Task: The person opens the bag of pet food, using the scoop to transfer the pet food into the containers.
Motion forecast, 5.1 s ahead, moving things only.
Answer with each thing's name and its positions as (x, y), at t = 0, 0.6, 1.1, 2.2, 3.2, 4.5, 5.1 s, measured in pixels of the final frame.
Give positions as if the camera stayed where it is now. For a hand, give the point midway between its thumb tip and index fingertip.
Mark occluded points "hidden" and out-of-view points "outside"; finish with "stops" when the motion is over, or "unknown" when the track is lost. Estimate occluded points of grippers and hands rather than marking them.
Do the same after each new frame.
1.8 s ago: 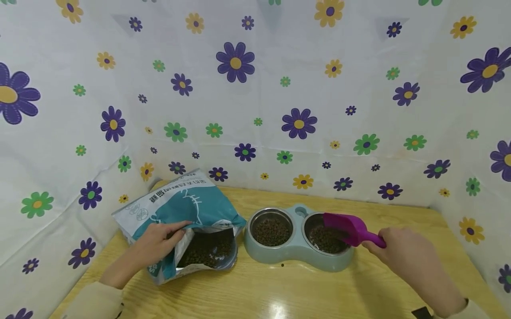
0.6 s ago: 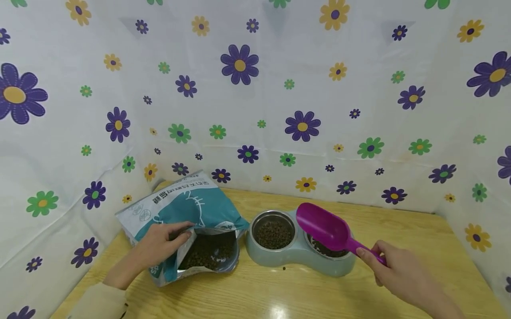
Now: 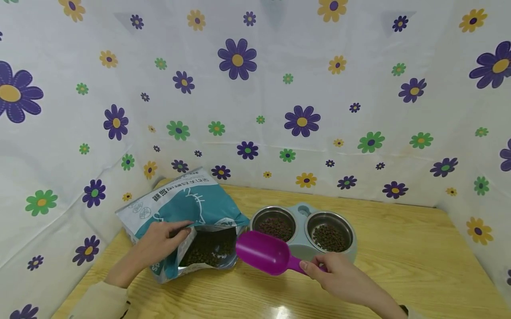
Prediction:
purple plastic scoop: (273, 256) (241, 257) (234, 255) (232, 254) (321, 235) (356, 231) (350, 232)
left hand: (191, 222) (190, 221) (190, 222) (184, 215) stops
right hand: (294, 264) (263, 257) (250, 252) (257, 262) (339, 250) (364, 249) (358, 252)

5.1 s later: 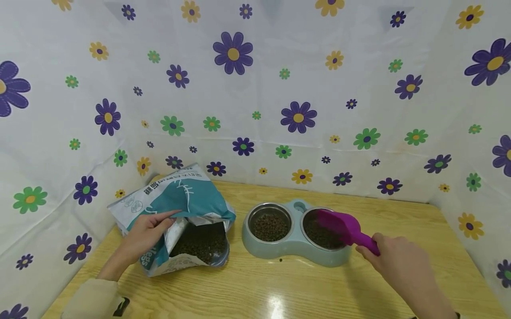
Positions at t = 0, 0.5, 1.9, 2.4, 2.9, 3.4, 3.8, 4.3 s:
purple plastic scoop: (346, 229) (348, 222) (242, 251) (227, 251) (219, 251) (225, 253) (226, 252) (231, 243)
right hand: (353, 248) (354, 245) (260, 264) (238, 264) (236, 255) (244, 259) (250, 261) (258, 257)

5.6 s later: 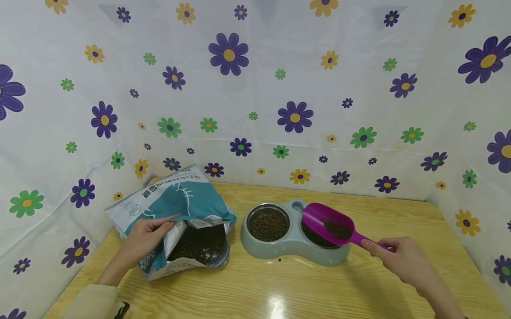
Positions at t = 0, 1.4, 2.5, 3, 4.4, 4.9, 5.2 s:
purple plastic scoop: (337, 228) (347, 225) (379, 228) (402, 240) (377, 249) (378, 244) (378, 244)
left hand: (175, 215) (175, 215) (175, 215) (175, 215) (179, 220) (179, 239) (178, 248)
right hand: (350, 243) (351, 242) (380, 246) (397, 259) (364, 280) unknown

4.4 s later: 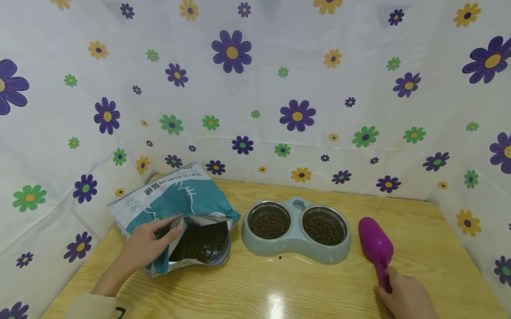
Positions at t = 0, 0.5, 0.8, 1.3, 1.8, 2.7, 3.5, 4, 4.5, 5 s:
teal and white pet food bag: (176, 215) (176, 214) (177, 214) (176, 215) (174, 212) (160, 200) (162, 204) stops
left hand: (180, 217) (181, 236) (179, 244) (172, 262) (161, 258) (92, 178) (109, 183) (111, 178) (146, 172) (134, 185)

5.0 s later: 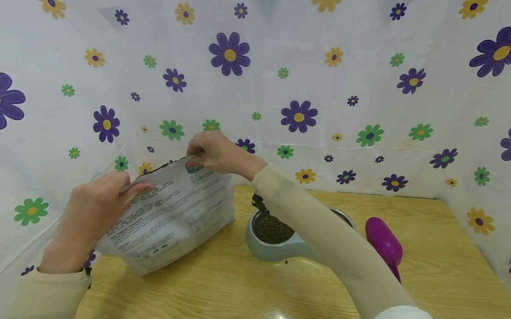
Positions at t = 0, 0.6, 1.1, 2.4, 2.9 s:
left hand: (134, 195) (129, 195) (140, 185) (155, 181) (148, 163)
right hand: (187, 163) (183, 165) (176, 167) (165, 171) (175, 153)

